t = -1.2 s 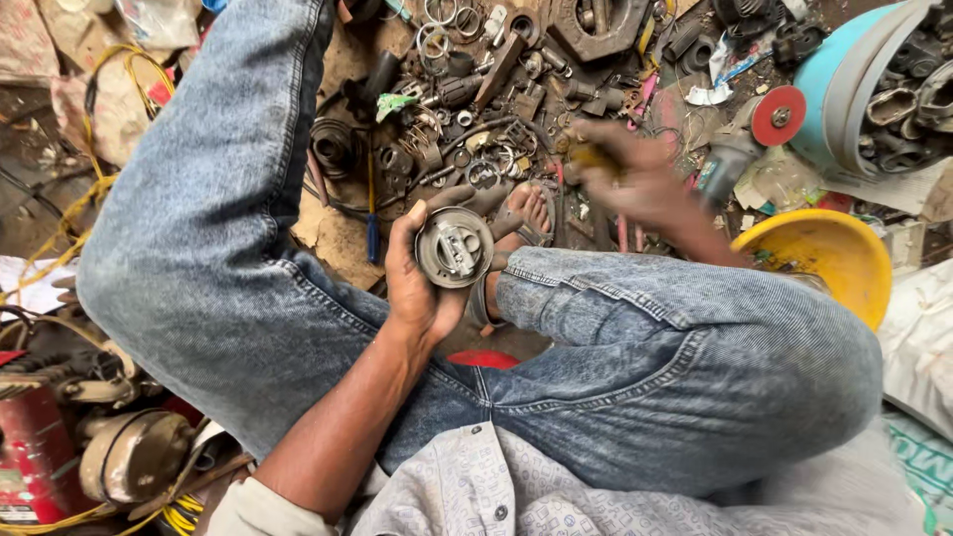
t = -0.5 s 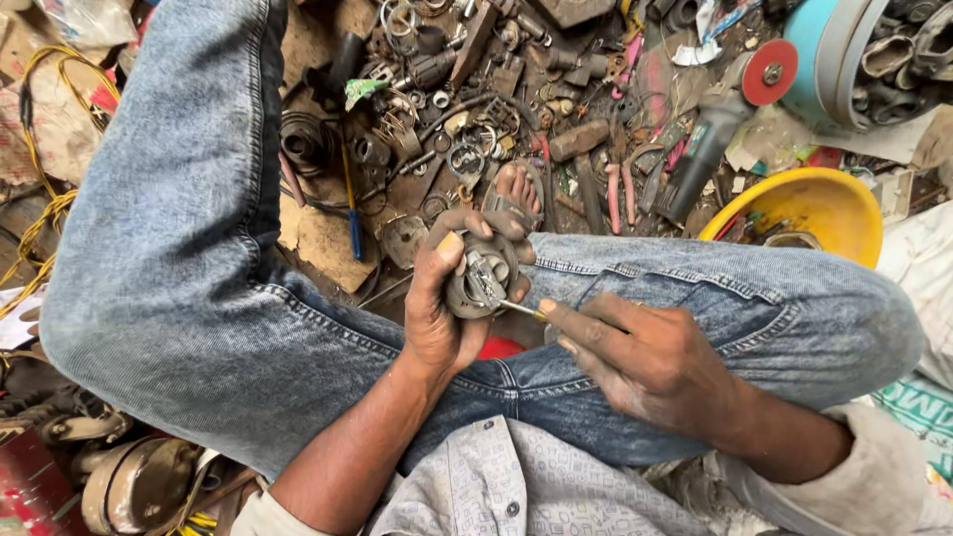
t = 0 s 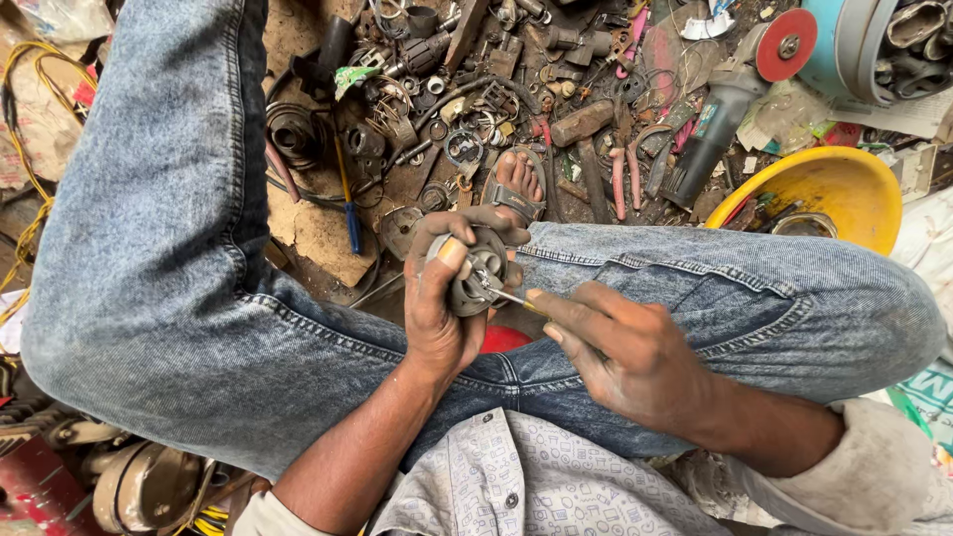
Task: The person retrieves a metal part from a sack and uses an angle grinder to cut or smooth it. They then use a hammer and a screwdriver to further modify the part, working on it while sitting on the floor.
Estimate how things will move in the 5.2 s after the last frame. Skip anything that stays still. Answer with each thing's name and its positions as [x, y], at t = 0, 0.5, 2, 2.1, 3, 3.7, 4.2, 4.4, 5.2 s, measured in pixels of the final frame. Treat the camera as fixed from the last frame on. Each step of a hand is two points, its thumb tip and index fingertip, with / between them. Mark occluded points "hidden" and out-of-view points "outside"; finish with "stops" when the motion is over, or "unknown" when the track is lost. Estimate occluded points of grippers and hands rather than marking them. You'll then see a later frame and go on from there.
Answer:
round metal housing part: [472, 272] [485, 274] [530, 318] [531, 320] [509, 279] [509, 292] [476, 275] [472, 274] [481, 273]
yellow-handled screwdriver: [542, 311] [569, 311] [597, 299] [597, 300] [573, 312] [561, 323] [531, 302] [531, 311] [576, 317]
left hand: [455, 246]/[469, 238] [453, 240]/[480, 238] [521, 262]/[558, 271] [529, 268]/[560, 281] [472, 243]/[518, 236] [457, 270]/[505, 258] [424, 249]/[474, 237] [423, 252]/[471, 236] [441, 245]/[474, 229]
right hand: [553, 338]/[533, 296] [552, 317]/[547, 291] [554, 316]/[553, 294] [555, 313]/[557, 299] [533, 328]/[552, 294] [527, 331]/[547, 315] [549, 326]/[530, 287] [554, 338]/[530, 306] [558, 315]/[548, 295]

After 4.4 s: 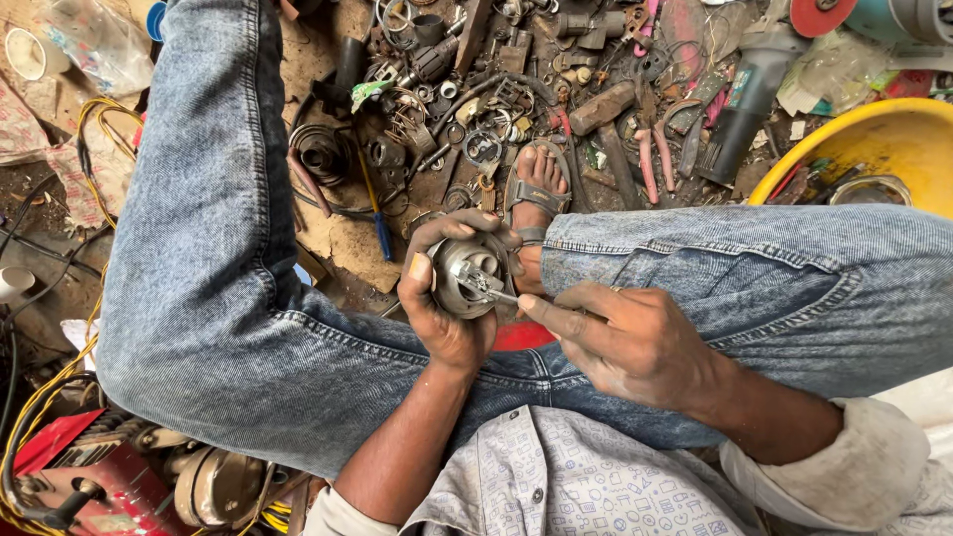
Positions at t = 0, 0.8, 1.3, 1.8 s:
round metal housing part: [469, 275] [480, 273] [577, 302] [551, 381]
yellow-handled screwdriver: [533, 307] [585, 308] [586, 253] [593, 295]
left hand: [417, 259]/[466, 237] [437, 249]/[470, 229] [613, 322]/[624, 265] [588, 377]/[593, 378]
right hand: [561, 332]/[529, 302] [566, 308]/[556, 287] [593, 254]/[543, 250] [593, 274]/[517, 255]

